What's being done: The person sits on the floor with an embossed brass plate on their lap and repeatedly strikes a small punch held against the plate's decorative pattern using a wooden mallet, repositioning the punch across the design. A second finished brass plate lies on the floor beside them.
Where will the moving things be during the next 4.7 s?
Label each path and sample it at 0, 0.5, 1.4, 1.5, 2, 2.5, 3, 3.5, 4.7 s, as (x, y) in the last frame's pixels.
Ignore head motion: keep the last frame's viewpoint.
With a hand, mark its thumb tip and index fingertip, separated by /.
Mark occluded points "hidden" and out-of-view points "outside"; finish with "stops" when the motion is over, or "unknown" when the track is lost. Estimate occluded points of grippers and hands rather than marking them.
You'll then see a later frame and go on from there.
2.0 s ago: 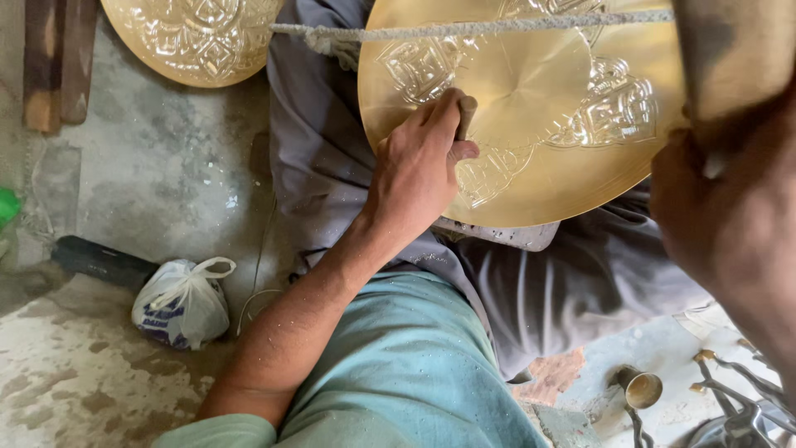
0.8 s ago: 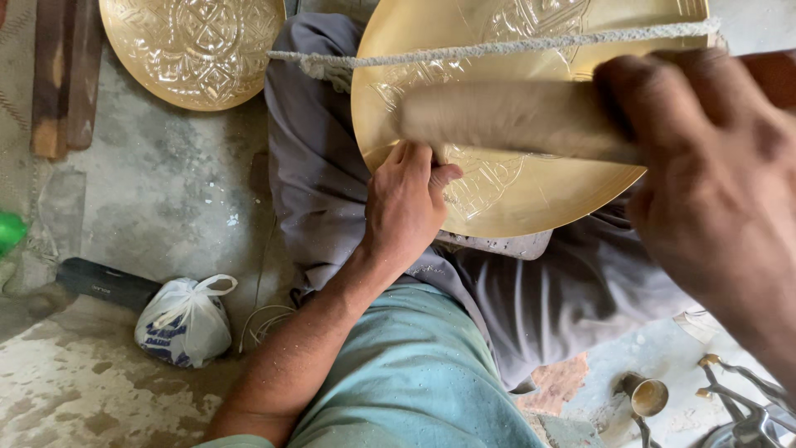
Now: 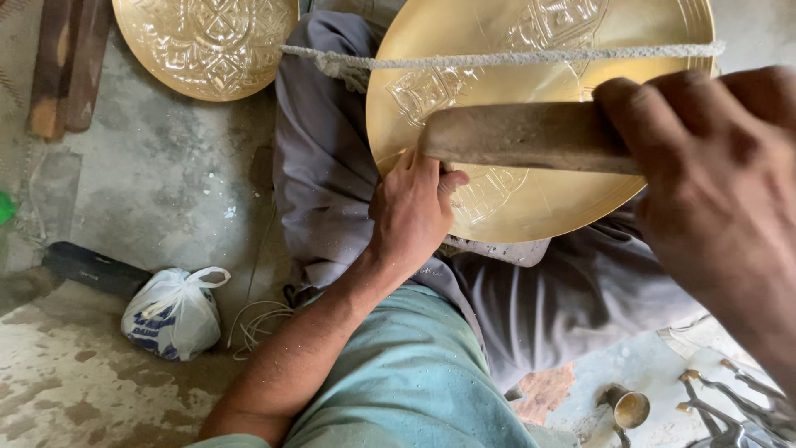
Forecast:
wooden mallet stick: (603, 137) (605, 145) (593, 154) (578, 125) (578, 154) (589, 162) (601, 154) (655, 106) (627, 94)
small engraving punch: (445, 168) (448, 167) (440, 183) (439, 169) (443, 181) (446, 185) (466, 169) (480, 170) (475, 154)
left hand: (466, 175)/(441, 149) (471, 179)/(441, 155) (466, 184)/(439, 162) (465, 184)/(430, 151) (470, 188)/(438, 171) (472, 190)/(446, 171) (487, 189)/(466, 162) (499, 190)/(472, 157) (504, 171)/(472, 147)
right hand: (654, 139)/(620, 80) (661, 162)/(614, 104) (629, 169)/(600, 109) (628, 166)/(601, 101) (624, 178)/(598, 107) (629, 171)/(607, 118) (664, 191)/(656, 111) (695, 168)/(690, 89) (682, 143)/(678, 59)

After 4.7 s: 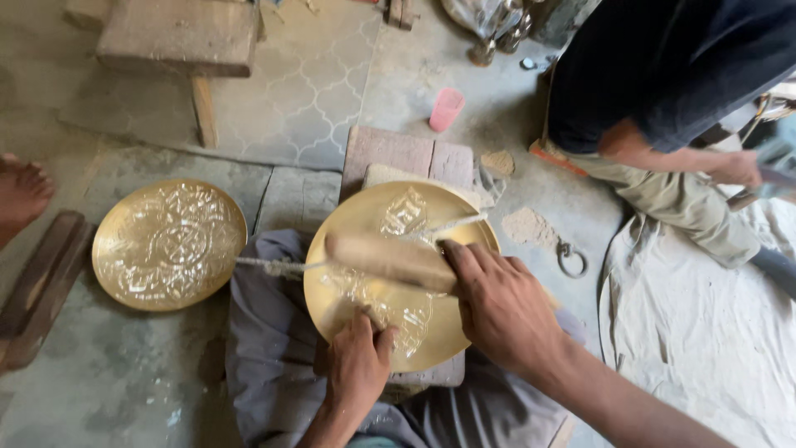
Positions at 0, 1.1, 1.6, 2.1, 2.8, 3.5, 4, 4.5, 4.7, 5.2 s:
wooden mallet stick: (429, 269) (456, 229) (593, 404) hidden hidden hidden hidden (613, 326) (539, 259) (477, 230)
small engraving punch: (372, 320) (364, 316) (233, 334) (263, 261) (240, 276) (284, 260) (329, 251) (346, 278) (349, 287) (343, 302)
left hand: (396, 328)/(370, 315) (388, 323)/(369, 321) (268, 333)/(245, 329) (288, 271)/(267, 234) (267, 260)/(261, 251) (309, 265)/(294, 246) (343, 260)/(336, 245) (361, 294)/(347, 272) (364, 298)/(350, 282) (360, 307)/(342, 303)
right hand: (470, 289)/(446, 247) (470, 287)/(481, 236) (548, 395)/(572, 396) unknown

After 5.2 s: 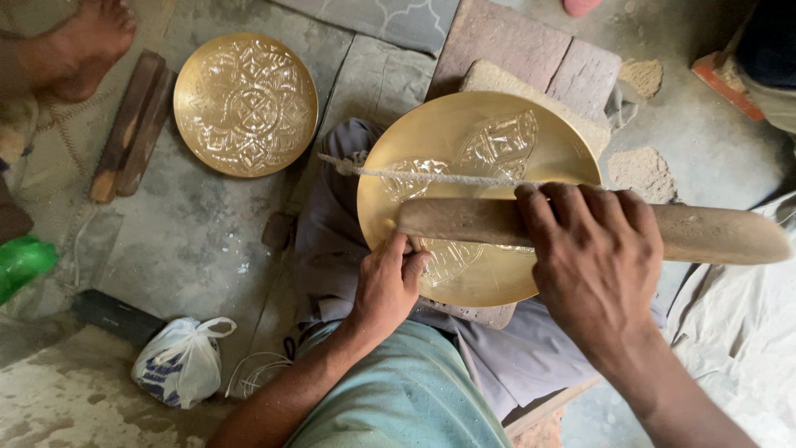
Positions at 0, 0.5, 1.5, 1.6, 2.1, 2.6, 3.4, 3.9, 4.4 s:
wooden mallet stick: (591, 228) (581, 223) (500, 191) (496, 181) (496, 194) (543, 223) (563, 243) (549, 221) (549, 239)
small engraving punch: (414, 244) (408, 248) (415, 258) (414, 259) (414, 257) (417, 261) (418, 269) (386, 228) (497, 70)
left hand: (430, 253)/(413, 245) (426, 259)/(407, 257) (430, 273)/(410, 270) (429, 273)/(409, 271) (430, 275)/(411, 272) (433, 278)/(412, 275) (431, 279)/(411, 271) (402, 230)/(387, 226) (517, 71)/(521, 37)
right hand: (554, 230)/(532, 184) (537, 216)/(520, 182) (540, 216)/(523, 181) (543, 220)/(532, 175) (536, 214)/(520, 189) (532, 215)/(514, 201) (534, 238)/(516, 219) (519, 253)/(558, 217) (512, 265)/(551, 245)

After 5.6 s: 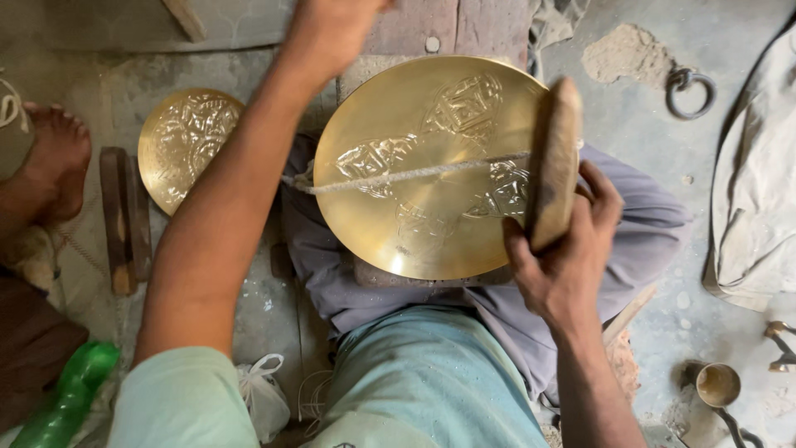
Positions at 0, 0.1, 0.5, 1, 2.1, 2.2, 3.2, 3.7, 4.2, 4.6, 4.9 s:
wooden mallet stick: (552, 174) (596, 199) (615, 269) (574, 241) (515, 259) (553, 264) (523, 249) (513, 248) (549, 258) (552, 243) (581, 239)
small engraving punch: hidden hidden (409, 224) (478, 235) (467, 241) (469, 239) (464, 233) (458, 236) (461, 232) stops
right hand: (517, 228)/(555, 192) (537, 244)/(574, 219) (571, 282)/(601, 273) (533, 297)/(568, 282) (520, 293)/(547, 277) (526, 291)/(553, 278) (531, 288)/(551, 269) (533, 287)/(556, 268) (548, 287)/(567, 265) (560, 286)/(580, 258) (565, 282)/(586, 259)

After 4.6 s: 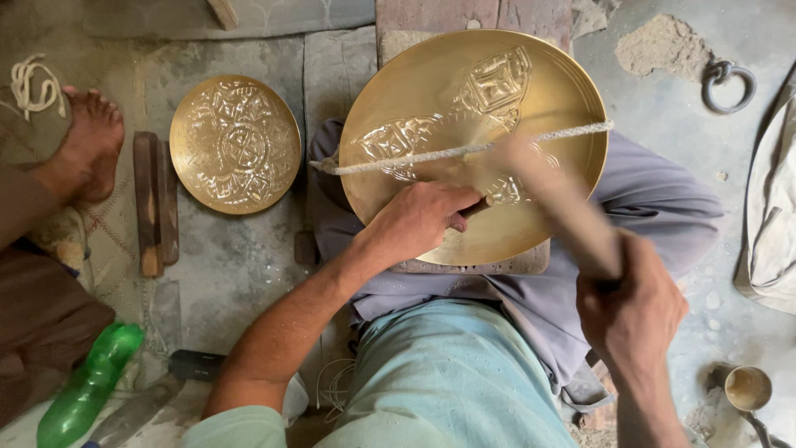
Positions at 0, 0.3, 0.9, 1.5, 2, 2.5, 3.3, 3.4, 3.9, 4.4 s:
wooden mallet stick: (575, 221) (607, 217) (566, 203) (623, 128) (614, 111) (554, 153) (572, 128) (549, 143) (574, 128) (580, 127)
small engraving punch: (473, 208) (473, 206) (400, 206) (330, 190) (419, 211) (433, 223) (438, 224) (439, 224) (442, 225) hidden
left hand: (461, 222)/(475, 202) (460, 219)/(475, 200) (420, 208)/(413, 198) (356, 195)/(341, 192) (444, 204)/(429, 206) (450, 204)/(439, 205) (467, 206)/(452, 206) (469, 207)/(457, 206) (464, 214)/(447, 209) (474, 208)/(453, 213)
right hand: (583, 268)/(605, 237) (588, 264)/(612, 238) (562, 247)/(587, 224) (581, 198)/(620, 199) (629, 183)/(680, 111) (529, 148)/(506, 120) (561, 116)/(548, 104) (571, 132)/(538, 102) (575, 116)/(550, 97) (583, 121)/(573, 107)

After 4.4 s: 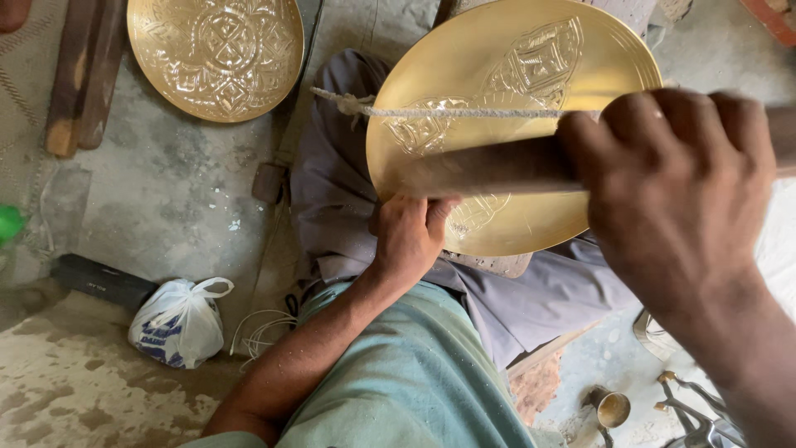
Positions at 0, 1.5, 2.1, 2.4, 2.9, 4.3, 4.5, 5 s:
wooden mallet stick: (597, 158) (625, 160) (625, 177) (620, 186) (622, 215) (619, 237) (602, 200) (529, 194)
small engraving punch: hidden (449, 202) (437, 206) hidden hidden (415, 176) (419, 180) hidden
left hand: (459, 199)/(438, 197) (468, 208)/(454, 195) (458, 212)/(444, 197) (457, 214)/(441, 200) (451, 214)/(444, 196) (441, 180)/(424, 172) (447, 183)/(429, 172) (437, 189)/(429, 187)
right hand: (601, 153)/(599, 138) (643, 158)/(629, 119) (620, 170)/(615, 133) (623, 176)/(621, 142) (611, 205)/(616, 184) (536, 275)/(586, 257) (561, 257)/(642, 207) (564, 174)/(574, 163)

